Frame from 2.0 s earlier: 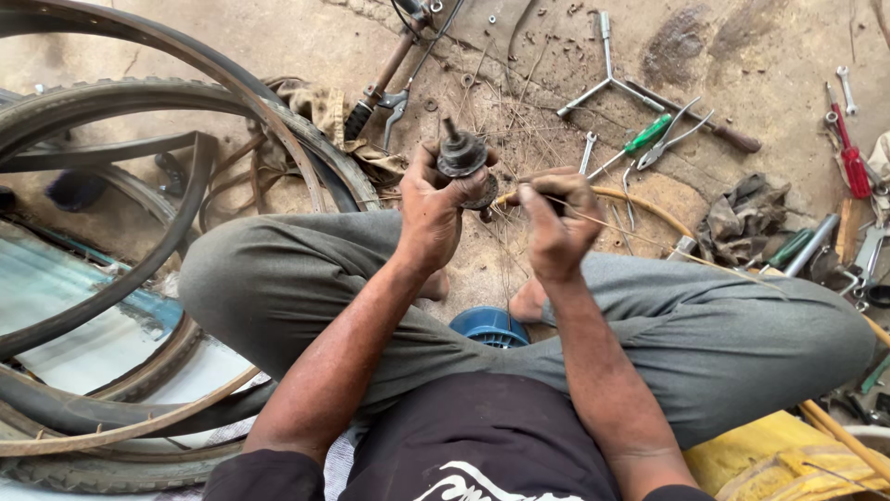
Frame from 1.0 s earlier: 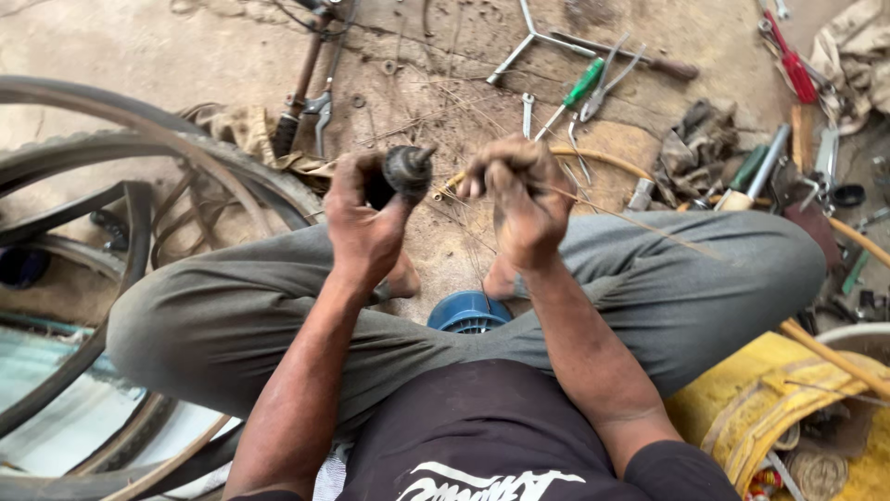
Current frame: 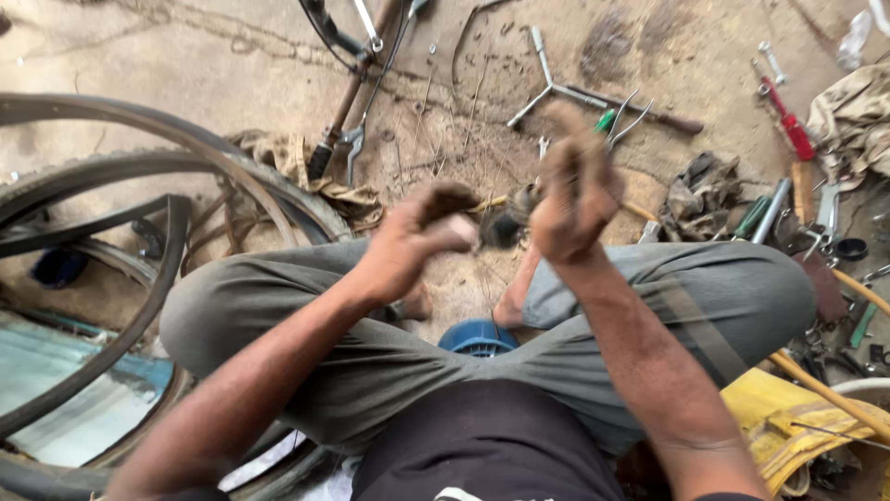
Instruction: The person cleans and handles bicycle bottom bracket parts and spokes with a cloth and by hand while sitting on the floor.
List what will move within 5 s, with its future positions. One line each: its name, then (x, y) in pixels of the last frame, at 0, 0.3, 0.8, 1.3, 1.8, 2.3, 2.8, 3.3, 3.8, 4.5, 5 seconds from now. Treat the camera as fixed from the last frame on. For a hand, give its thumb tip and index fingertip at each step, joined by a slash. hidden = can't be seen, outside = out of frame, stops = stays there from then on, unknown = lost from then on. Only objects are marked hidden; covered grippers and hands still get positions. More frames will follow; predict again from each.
black metal bicycle hub with axle: (508, 223) (508, 213) (428, 194) (428, 212) (424, 220) (430, 217) (427, 221) (457, 256) (475, 272) (451, 205) (438, 196)
thin metal bicycle spoke: hidden hidden (643, 227) (597, 214) (574, 196) (568, 196) (577, 176) (565, 167) (569, 143) (605, 186) (601, 208)
left hand: (466, 239)/(472, 195) (507, 230)/(501, 177) (451, 203)/(437, 186) (453, 221)/(440, 201) (450, 228)/(445, 206) (453, 226)/(447, 211) (454, 232)/(448, 217) (478, 263)/(474, 249) (482, 286)/(465, 270) (469, 224)/(447, 192) (463, 217)/(435, 188)
right hand: (562, 153)/(551, 121) (574, 160)/(547, 132) (531, 215)/(511, 205) (497, 224)/(493, 215) (492, 224)/(487, 224) (497, 215)/(490, 208) (497, 204)/(487, 200) (490, 201)/(485, 203) (497, 220)/(493, 221) (517, 191)/(508, 182) (504, 210)/(494, 202)

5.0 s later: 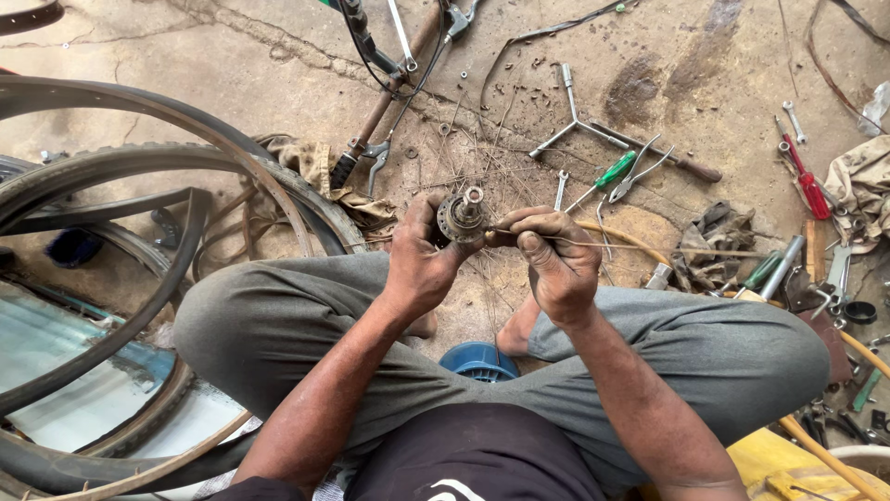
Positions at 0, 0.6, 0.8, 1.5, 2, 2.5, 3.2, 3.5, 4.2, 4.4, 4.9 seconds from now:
black metal bicycle hub with axle: (463, 216) (477, 203) (478, 204) (466, 203) (466, 198) (489, 204) (534, 209) (480, 224) (469, 234) (489, 206) (487, 213)
thin metal bicycle spoke: (626, 246) (640, 277) (634, 307) hidden hidden hidden hidden hidden hidden hidden hidden
dirty dark grey rag: (715, 245) (715, 245) (715, 245) (715, 245) (722, 244) (697, 149) (572, 207) (499, 215) (484, 233) (541, 218) (534, 207)
left hand: (487, 239)/(462, 208) (489, 221)/(463, 205) (486, 215)/(462, 204) (486, 205)/(481, 189) (470, 206)/(472, 198) (501, 234)/(486, 198) (528, 216)/(529, 196) (491, 236)/(479, 242) (481, 264)/(476, 259) (481, 221)/(483, 206) (484, 228)/(490, 209)
right hand: (528, 237)/(520, 228) (528, 244)/(521, 236) (516, 243)/(510, 233) (543, 229)/(547, 229) (656, 246)/(703, 240) (758, 178)/(762, 156) (555, 214)/(564, 182) (504, 211)/(510, 203) (497, 232)/(497, 228) (551, 222)/(549, 200) (569, 231)/(541, 202)

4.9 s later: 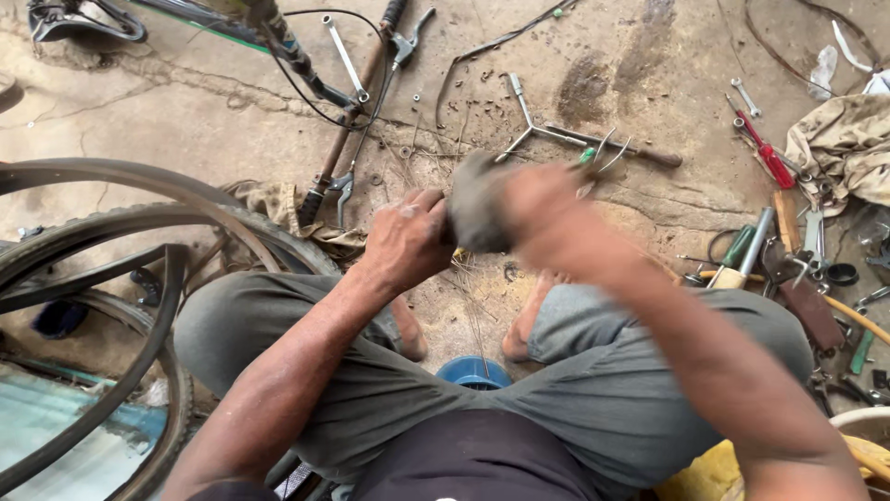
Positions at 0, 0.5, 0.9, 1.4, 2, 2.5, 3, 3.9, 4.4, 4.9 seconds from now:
black metal bicycle hub with axle: (452, 220) (446, 251) (456, 273) (468, 256) (460, 222) (444, 195) (466, 187) (430, 207) (438, 200) (454, 213)
dirty dark grey rag: (481, 203) (469, 223) (471, 259) (505, 284) (584, 178) (493, 255) hidden (411, 436) (544, 290) (575, 418)
left hand: (451, 235)/(453, 215) (449, 264)/(447, 250) (465, 291)/(461, 288) (458, 256)/(456, 247) (484, 250)/(474, 228) (470, 217)/(466, 204) (480, 200)/(443, 137) (442, 182)/(461, 188) (427, 138)/(441, 143) (483, 147)/(495, 161)
right hand: (531, 225)/(500, 201) (470, 238)/(477, 231) (471, 265)/(476, 254) (491, 282)/(487, 259) (612, 193)/(603, 160) (539, 220)/(530, 192) (466, 200)/(464, 157) (447, 266)/(439, 248) (423, 217)/(427, 199) (443, 269)/(436, 248)

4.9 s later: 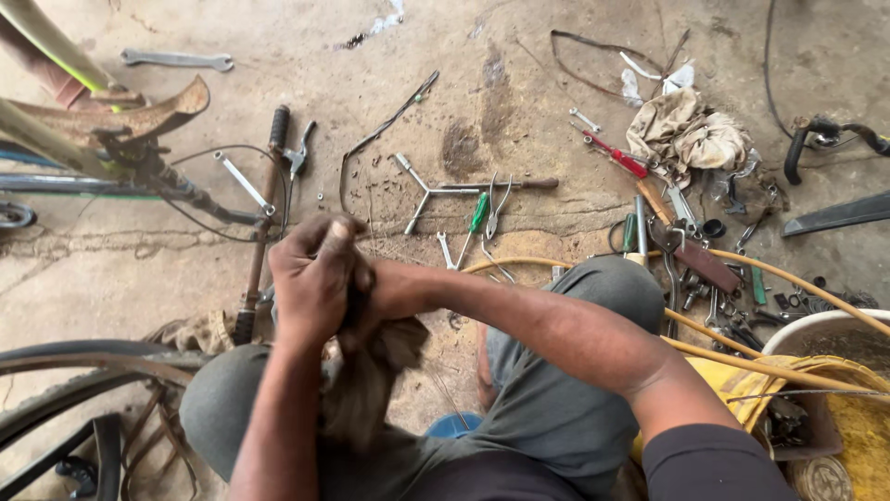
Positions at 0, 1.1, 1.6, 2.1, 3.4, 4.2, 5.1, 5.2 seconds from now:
black metal bicycle hub with axle: (348, 285) (291, 265) (289, 250) (305, 258) (299, 271) (271, 265) (299, 267) (315, 296)
dirty dark grey rag: (367, 369) (322, 258) (340, 228) (381, 168) (390, 189) (319, 285) (352, 246) (363, 312)
left hand: (342, 224)/(362, 232) (230, 227)/(257, 219) (228, 223)/(257, 215) (271, 226)/(289, 216) (274, 239)/(292, 230) (196, 234)/(229, 229) (297, 234)/(312, 233) (319, 255)/(331, 262)
right hand: (359, 339)/(348, 323) (325, 326)/(307, 275) (318, 236)/(322, 249) (382, 134)/(363, 137) (391, 210)/(377, 211) (298, 292)/(291, 271) (365, 311)/(349, 271) (372, 349)/(356, 321)

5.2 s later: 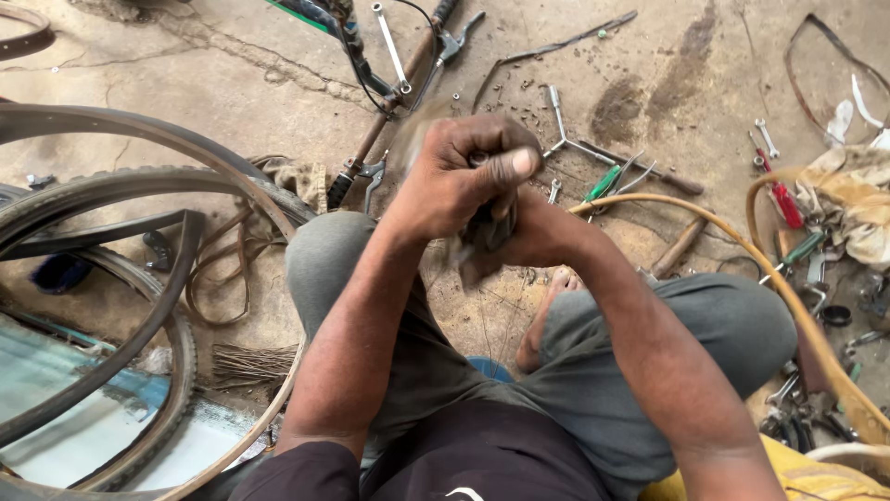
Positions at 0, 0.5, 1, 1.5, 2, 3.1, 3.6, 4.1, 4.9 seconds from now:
black metal bicycle hub with axle: (489, 195) (485, 188) (456, 157) (453, 147) (499, 177) (471, 167) (470, 234) (427, 143) (448, 147)
dirty dark grey rag: (487, 230) (481, 253) (493, 196) (543, 211) (473, 264) (596, 181) (472, 287) (481, 186) (523, 160)
left hand: (523, 154)/(518, 167) (509, 135)/(513, 145) (457, 70)/(456, 77) (485, 118)/(469, 114) (525, 148)/(513, 147) (522, 163)/(503, 155) (502, 234)/(490, 217) (426, 74)/(414, 91) (407, 87)/(412, 95)
right hand: (480, 269)/(473, 235) (487, 264)/(454, 212) (462, 234)/(467, 180) (552, 228)/(544, 199) (462, 259)/(458, 201) (614, 164)/(634, 141) (457, 305)/(444, 256) (446, 210)/(456, 185) (501, 196)/(509, 169)

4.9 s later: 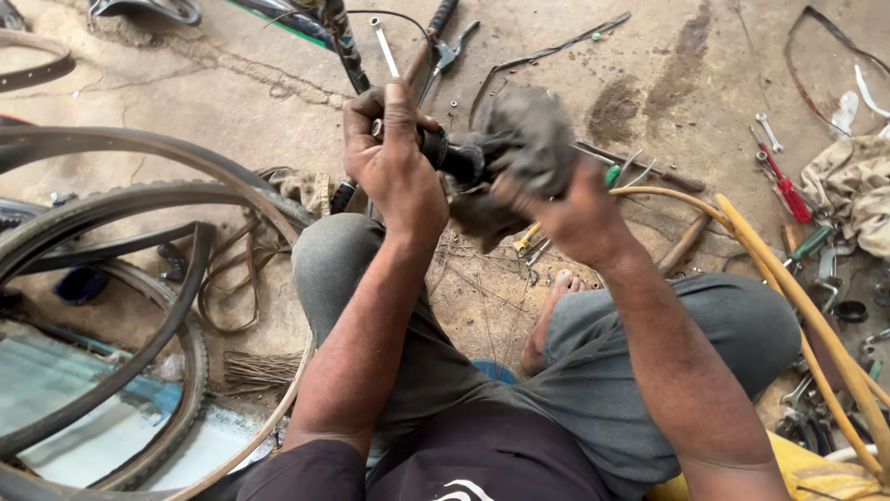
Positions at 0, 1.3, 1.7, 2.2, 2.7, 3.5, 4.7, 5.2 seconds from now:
black metal bicycle hub with axle: (438, 150) (492, 251) (490, 212) (493, 227) (486, 232) (490, 260) (481, 202) (480, 187)
dirty dark grey rag: (515, 160) (511, 260) (603, 168) (616, 196) (518, 185) (514, 287) (561, 195) (508, 187)
left hand: (394, 94)/(400, 101) (479, 263)/(476, 252) (486, 228)/(470, 213) (510, 261)/(509, 229) (479, 230)/(470, 222) (477, 257)/(475, 243) (506, 236)/(509, 210) (496, 218)/(490, 205)
right hand: (494, 196)/(501, 169) (514, 279)/(526, 266) (620, 190)/(617, 163) (622, 204)/(632, 179) (535, 243)/(522, 218) (506, 305)/(510, 290) (562, 215)/(584, 177) (481, 212)/(493, 168)

